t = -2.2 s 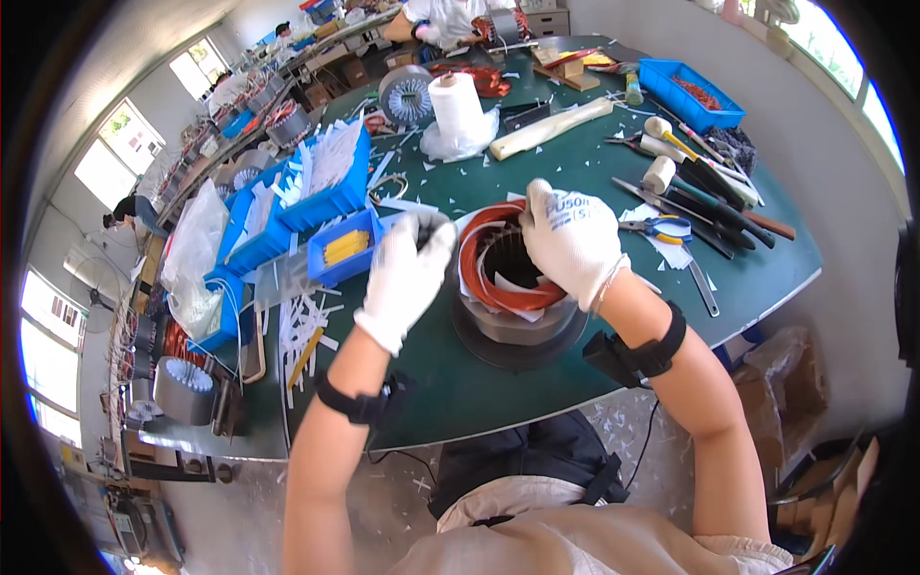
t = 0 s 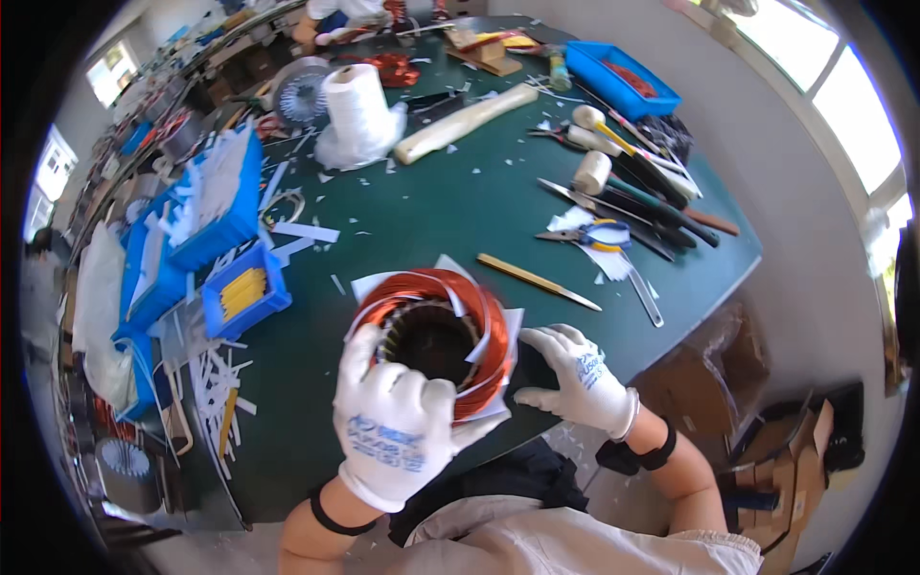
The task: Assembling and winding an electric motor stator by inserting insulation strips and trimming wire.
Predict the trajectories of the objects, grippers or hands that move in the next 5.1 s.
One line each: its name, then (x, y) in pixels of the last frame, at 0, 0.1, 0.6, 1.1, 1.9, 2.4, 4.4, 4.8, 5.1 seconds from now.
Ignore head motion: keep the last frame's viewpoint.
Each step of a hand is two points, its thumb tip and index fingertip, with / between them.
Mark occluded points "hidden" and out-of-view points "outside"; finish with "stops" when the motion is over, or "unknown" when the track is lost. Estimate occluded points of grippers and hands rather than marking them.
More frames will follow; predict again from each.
scissors with yellow and green handles: hidden hidden hidden hidden hidden hidden (136, 472) (142, 479) (154, 556)
left hand: (496, 414)/(428, 406) (488, 401)/(438, 390) (439, 435)/(408, 382) (368, 459)/(341, 434) (360, 455)/(338, 434) (360, 455)/(338, 435) (153, 474)/(142, 467) (155, 482)/(156, 484) (154, 558)/(155, 544)
right hand: (525, 398)/(526, 333) (523, 387)/(522, 322) (560, 364)/(559, 319) (650, 222)/(656, 198) (666, 211)/(667, 198) (639, 232)/(653, 206) unknown

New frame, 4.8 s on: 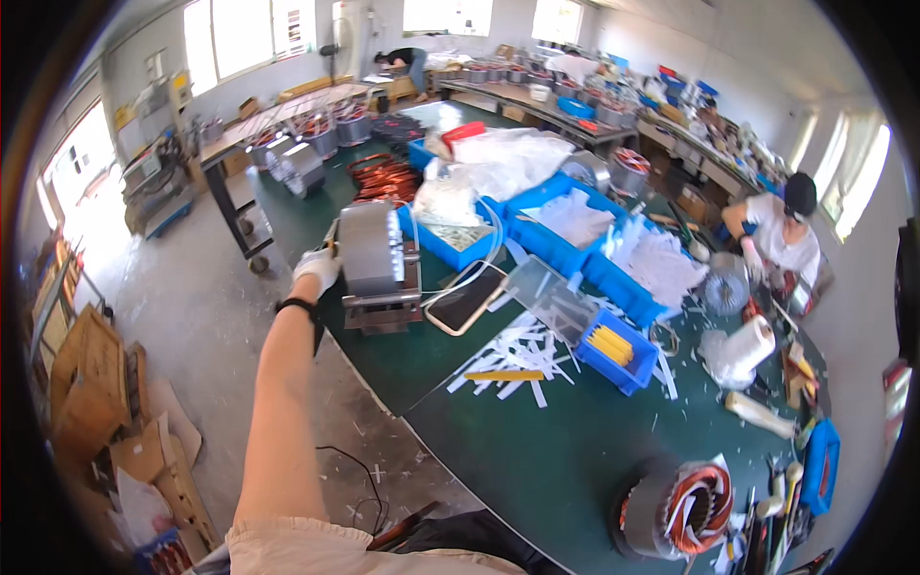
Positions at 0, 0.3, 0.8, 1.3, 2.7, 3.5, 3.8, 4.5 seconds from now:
motor stator with copper windings: (678, 510) (678, 510) (678, 510) (686, 508) (685, 512) (686, 521) (689, 521) (701, 516)
scissors with yellow and green handles: (331, 239) (257, 261) outside outside outside outside outside outside
left hand: (337, 258)/(330, 256) (259, 264)/(271, 262) outside (702, 491)/(714, 443) (693, 495)/(710, 454) (680, 502)/(718, 476) (683, 497)/(719, 472) (712, 497)/(732, 454)

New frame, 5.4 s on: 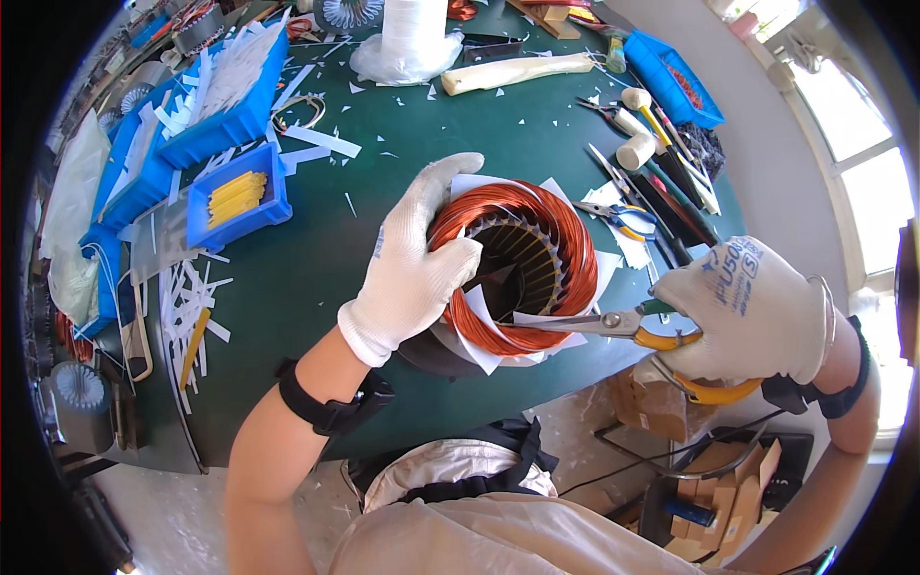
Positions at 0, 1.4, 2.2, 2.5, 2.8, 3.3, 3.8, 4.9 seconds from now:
motor stator with copper windings: (510, 270) (467, 274) (483, 284) (492, 277) (482, 288) (467, 276) (469, 282) (494, 287)
scissors with yellow and green handles: (637, 326) (646, 279) (607, 280) (617, 280) (673, 329) (610, 385) (610, 378) (642, 371)
left hand: (461, 250)/(477, 167) (527, 349)/(543, 302) (525, 380)/(474, 326) (545, 357)/(500, 341) (487, 377)/(454, 306) (446, 238)/(449, 177) (439, 249)/(440, 190) (472, 271)/(462, 192)
right hand: (661, 366)/(671, 302) (540, 212)/(545, 227) (635, 320)/(631, 296) (634, 304)/(643, 285) (668, 340)/(678, 302) (624, 433)/(638, 375) (635, 431)/(649, 376) (669, 420)/(677, 362)

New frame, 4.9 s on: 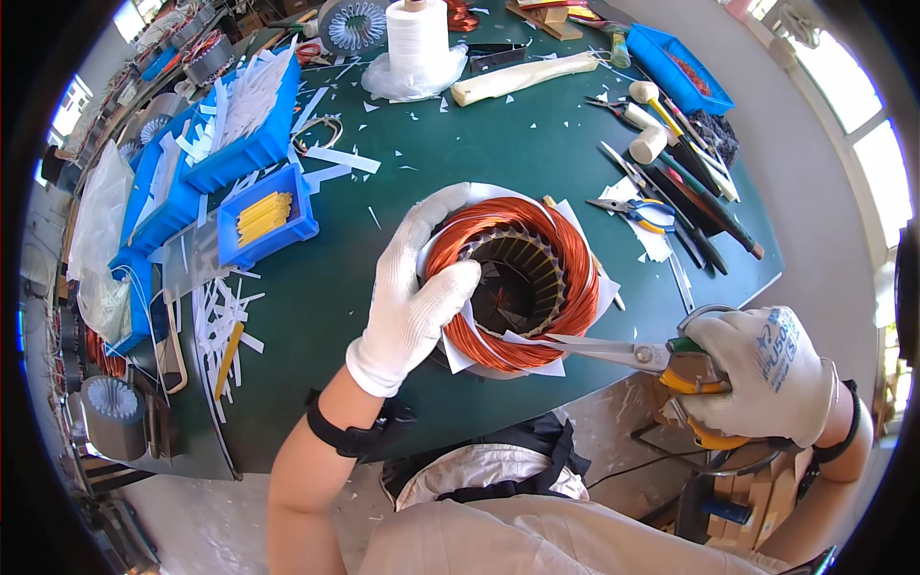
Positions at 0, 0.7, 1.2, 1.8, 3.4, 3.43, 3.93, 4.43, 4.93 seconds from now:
scissors with yellow and green handles: (664, 361) (704, 297) (660, 355) (629, 339) (624, 266) (622, 262) (620, 272) (620, 276) (644, 289)
left hand: (488, 270)/(476, 197) (467, 260)/(403, 186) (451, 289)/(462, 205) (462, 299)/(443, 218) (361, 413)/(341, 373) (364, 406)/(343, 364) (366, 424)/(343, 375) (368, 427)/(348, 380) (390, 382)/(365, 338)
right hand: (694, 409)/(700, 350) (721, 358)/(724, 302) (694, 403)/(704, 349) (689, 369)/(683, 316) (616, 277)/(637, 262) (615, 274)/(635, 259) (617, 295)/(638, 273) (617, 300)/(638, 277) (642, 329)/(661, 291)

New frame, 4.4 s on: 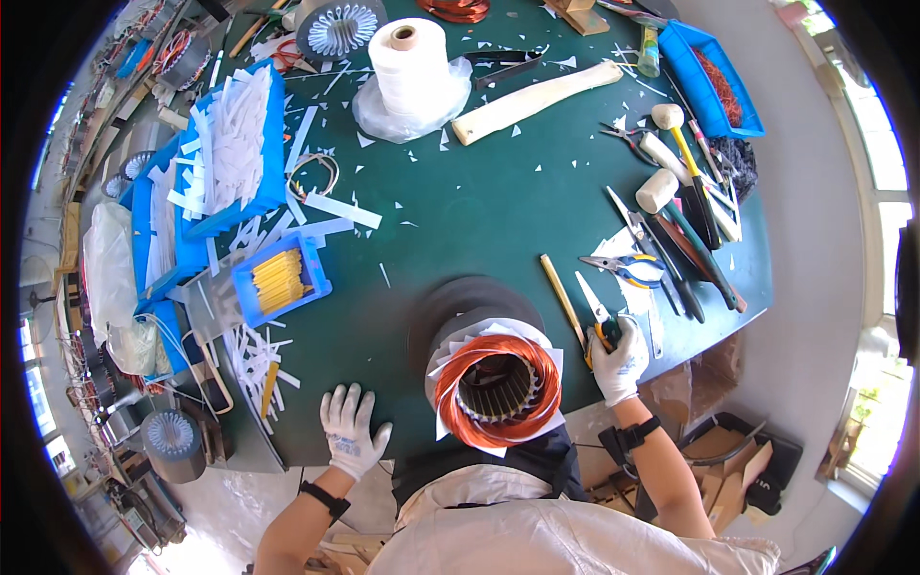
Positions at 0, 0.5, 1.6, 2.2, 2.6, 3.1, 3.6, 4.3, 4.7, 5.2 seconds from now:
scissors with yellow and green handles: (601, 319) (598, 386) (591, 379) (588, 390) (586, 365) (583, 374) (581, 389) (577, 402) (561, 407) (567, 396)
left hand: (386, 426)/(368, 394) (405, 418)/(385, 395) (542, 408)/(550, 365) (538, 416)/(550, 367) (537, 423)/(547, 378) (513, 451)/(537, 403) (474, 376)/(456, 319) (487, 378)/(486, 331) (484, 382)/(485, 335) (481, 377)/(492, 337)
right hand: (596, 332)/(619, 317) (590, 412)/(617, 379) (574, 398)/(602, 361) (577, 416)/(610, 386) (587, 384)/(608, 361) (573, 398)/(604, 384) (572, 403)/(597, 395) (571, 426)/(588, 422) (557, 421)/(578, 419) (563, 408)/(579, 404)

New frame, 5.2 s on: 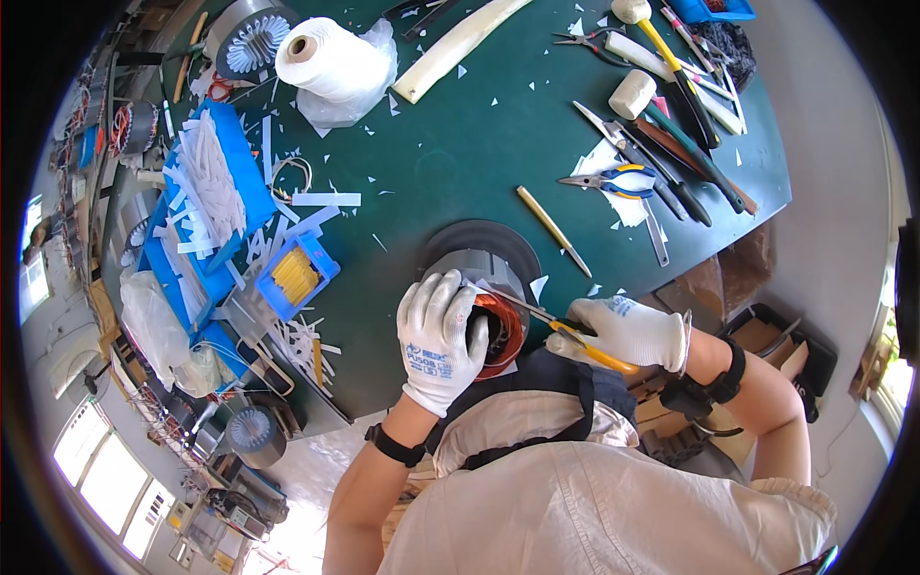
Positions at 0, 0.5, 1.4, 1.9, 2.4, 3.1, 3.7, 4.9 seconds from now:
scissors with yellow and green handles: (558, 326) (555, 322) (552, 338) (559, 316) (558, 309) (548, 312) (546, 293) hidden
left hand: (476, 319)/(472, 289) (477, 320)/(476, 291) (441, 309)/(417, 284) (459, 308)/(426, 265) (468, 312)/(447, 275) (462, 302)/(420, 272) (451, 291)/(438, 258) (451, 282)/(440, 251)
right hand: (549, 342)/(575, 329) (546, 343)/(575, 329) (543, 364)/(578, 338) (554, 341)/(584, 332) (551, 333)/(582, 327) (552, 341)/(582, 312) (544, 317)/(579, 298) (841, 274)/(844, 246)

